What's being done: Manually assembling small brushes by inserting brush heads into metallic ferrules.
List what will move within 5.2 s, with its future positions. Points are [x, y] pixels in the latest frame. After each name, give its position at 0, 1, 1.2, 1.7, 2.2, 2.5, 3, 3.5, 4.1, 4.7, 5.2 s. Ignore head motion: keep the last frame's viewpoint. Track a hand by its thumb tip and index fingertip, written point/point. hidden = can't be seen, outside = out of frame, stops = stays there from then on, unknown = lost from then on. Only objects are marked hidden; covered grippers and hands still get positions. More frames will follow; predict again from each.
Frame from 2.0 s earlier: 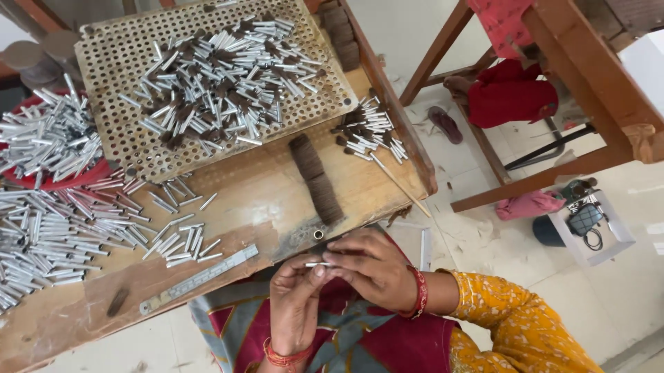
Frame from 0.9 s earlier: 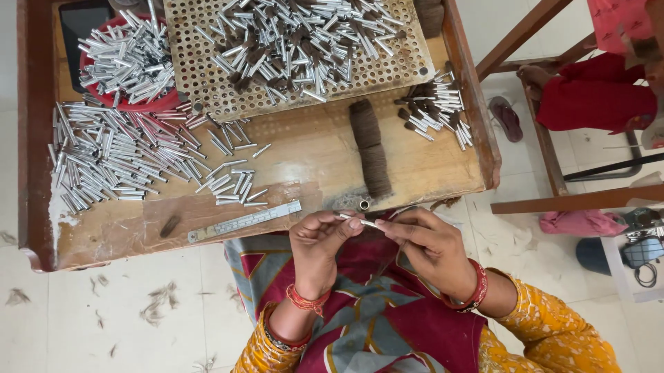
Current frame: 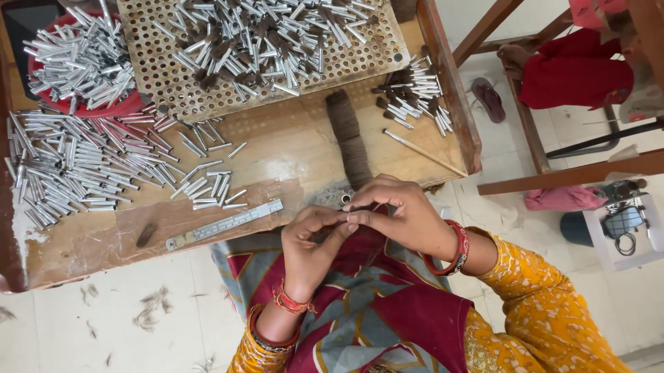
steel ruler: [224, 225] [224, 225] [224, 225] [237, 217] stops
silver ferrule with bristles: [348, 217] [345, 220] [345, 218] [325, 222] [315, 220] [314, 221] [354, 195] [390, 141] stops
tuft of brown bristles: hidden hidden hidden hidden hidden hidden hidden hidden [372, 174] [366, 181] [366, 191]
left hand: [351, 225]/[345, 217] [343, 231]/[328, 220] [341, 254]/[342, 245] [282, 234]/[261, 212] [282, 240]/[276, 217] [282, 240]/[275, 217] [292, 232]/[282, 212] [361, 171]/[360, 160] [364, 175]/[362, 159] [359, 177]/[354, 164] [347, 178]/[336, 169]
right hand: [356, 219]/[353, 210] [351, 227]/[352, 223] [350, 230]/[353, 228] [339, 232]/[327, 221] [330, 229]/[318, 220] [330, 231]/[316, 221] [357, 205]/[350, 194] [394, 201]/[372, 188] [380, 195]/[375, 184] [377, 203]/[375, 200] [385, 206]/[372, 188]

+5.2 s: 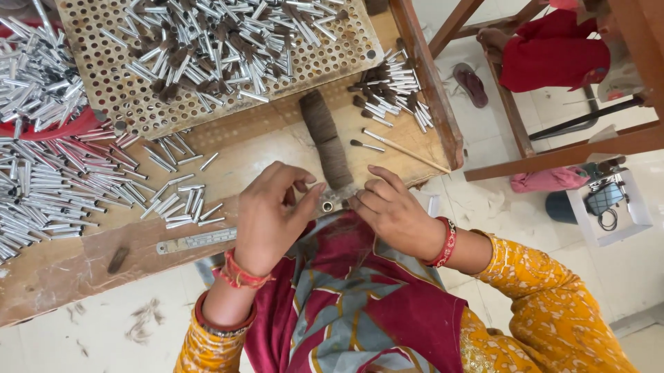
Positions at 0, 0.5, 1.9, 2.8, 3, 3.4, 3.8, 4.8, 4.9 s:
small brass shaping cup: [327, 206] [327, 206] [339, 211] [333, 227] [334, 230] [341, 221] [340, 209] [346, 215] [341, 211]
tuft of brown bristles: [348, 203] [344, 236] [336, 215] hidden hidden hidden hidden hidden hidden
left hand: [325, 194]/[312, 186] [342, 243]/[337, 227] [331, 219]/[328, 207] [329, 235]/[315, 208] [329, 237]/[313, 208] [316, 241]/[296, 204] [208, 232]/[206, 236] [334, 233]/[323, 220] [335, 232]/[324, 219]
right hand: [368, 217]/[354, 199] [366, 241]/[359, 228] [354, 210]/[348, 204] [347, 241]/[332, 221] [348, 243]/[332, 221] [342, 232]/[338, 219] [342, 219]/[335, 207] [348, 218]/[339, 205] [349, 223]/[338, 208]

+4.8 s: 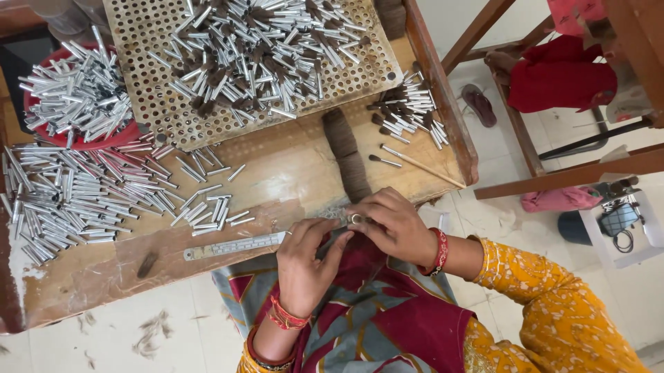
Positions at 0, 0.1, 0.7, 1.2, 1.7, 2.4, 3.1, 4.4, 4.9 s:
small brass shaping cup: [356, 219] [351, 214] [352, 214] [350, 212] [345, 211] stops
tuft of brown bristles: hidden hidden hidden [349, 214] [346, 214] [351, 229] [356, 241] [352, 248] [349, 256]
right hand: [358, 222]/[350, 208] [359, 226]/[349, 212] [359, 223]/[351, 209] [359, 220]/[351, 207] [349, 218]/[340, 202] [363, 230]/[358, 226] [374, 236]/[365, 229] [364, 248]/[351, 242] [367, 258]/[361, 252]

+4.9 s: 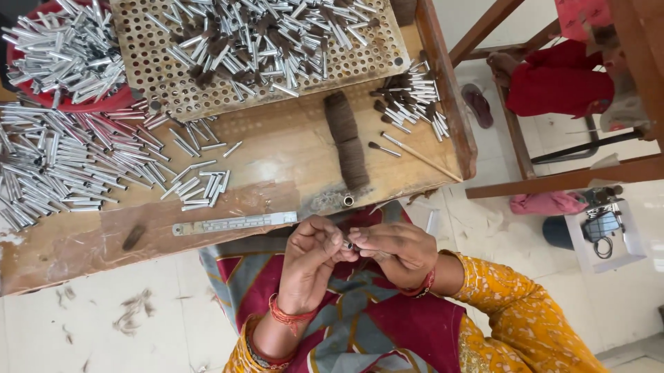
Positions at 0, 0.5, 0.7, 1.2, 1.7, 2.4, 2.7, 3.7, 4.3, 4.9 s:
thin wooden stick: [421, 156] [421, 156] [421, 156] [421, 156] [421, 156] [421, 156] [421, 156] [412, 149] [375, 223] [376, 222]
tuft of brown bristles: [352, 245] [354, 245] [352, 244] [353, 238] [362, 237] [356, 240] [360, 235] [324, 221] [330, 216] [330, 214]
silver ferrule: [344, 245] [349, 244] [346, 245] [343, 237] [343, 237] [346, 239] [343, 233] [306, 212] [311, 210] [316, 211]
left hand: [335, 236]/[333, 230] [337, 239]/[337, 236] [335, 238]/[335, 236] [332, 233]/[330, 230] [333, 236]/[328, 230] [337, 239]/[335, 234] [334, 238]/[331, 231] [305, 214]/[307, 207] [314, 213]/[313, 203] [319, 221]/[311, 214]
right hand: [369, 247]/[364, 241] [367, 245]/[361, 238] [361, 245]/[357, 237] [359, 241]/[350, 226] [356, 254]/[351, 207] [363, 249]/[354, 234] [359, 253]/[358, 224] [418, 162]/[420, 141] [383, 230]/[360, 219] [383, 226]/[359, 216]

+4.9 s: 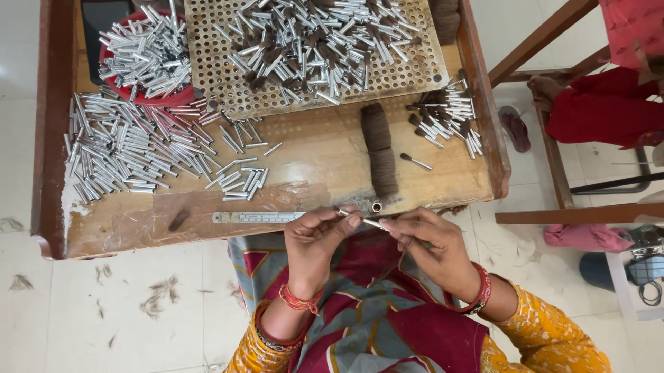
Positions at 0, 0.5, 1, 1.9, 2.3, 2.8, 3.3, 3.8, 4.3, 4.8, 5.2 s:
thin wooden stick: [403, 232] [453, 168] stops
tuft of brown bristles: [360, 219] hidden hidden hidden [372, 226] [371, 221] [329, 220] [319, 221] [321, 222] [348, 229] hidden
silver ferrule: [347, 214] [363, 220] [373, 227] [378, 235] [369, 237] [372, 229] [341, 223] [330, 222] [333, 225] [352, 235] [364, 241]
left hand: [349, 224]/[342, 216] [358, 229]/[358, 218] [370, 241]/[372, 227] [378, 245]/[376, 237] [374, 249]/[369, 234] [359, 265]/[362, 260] [302, 235]/[303, 215] [302, 235]/[302, 212] [314, 237]/[310, 217] [350, 243]/[347, 232] [367, 252]/[364, 245]
right hand: [410, 235]/[388, 222] [430, 181]/[429, 173] [383, 225]/[379, 213] [381, 228]/[385, 226] [379, 235]/[381, 228] [376, 243]/[378, 234] [354, 234]/[349, 222] [347, 233]/[337, 221] [349, 237]/[339, 224] [371, 239]/[368, 230] [369, 239]/[365, 235]

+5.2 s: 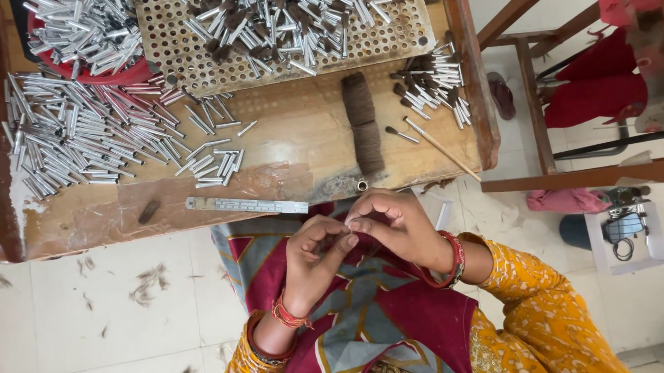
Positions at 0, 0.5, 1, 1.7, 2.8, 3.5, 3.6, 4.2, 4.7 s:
silver ferrule: [349, 229] [356, 231] [354, 224] [421, 124] stops
tuft of brown bristles: hidden hidden hidden hidden [380, 169] [377, 183] [378, 186] [373, 214] [368, 220]
left hand: [353, 239]/[349, 232] [358, 242]/[352, 235] [348, 235]/[346, 227] [369, 157]/[371, 150] [371, 167]/[370, 155] [360, 176]/[348, 167] [349, 183]/[338, 177] [367, 220]/[369, 213] [367, 224]/[370, 224]
right hand: [354, 227]/[350, 222] [358, 226]/[359, 225] [364, 243]/[364, 221] [405, 192]/[385, 180] [393, 191]/[384, 177] [399, 200]/[386, 179] [400, 201]/[387, 180] [393, 227]/[385, 209] [383, 230]/[381, 217]

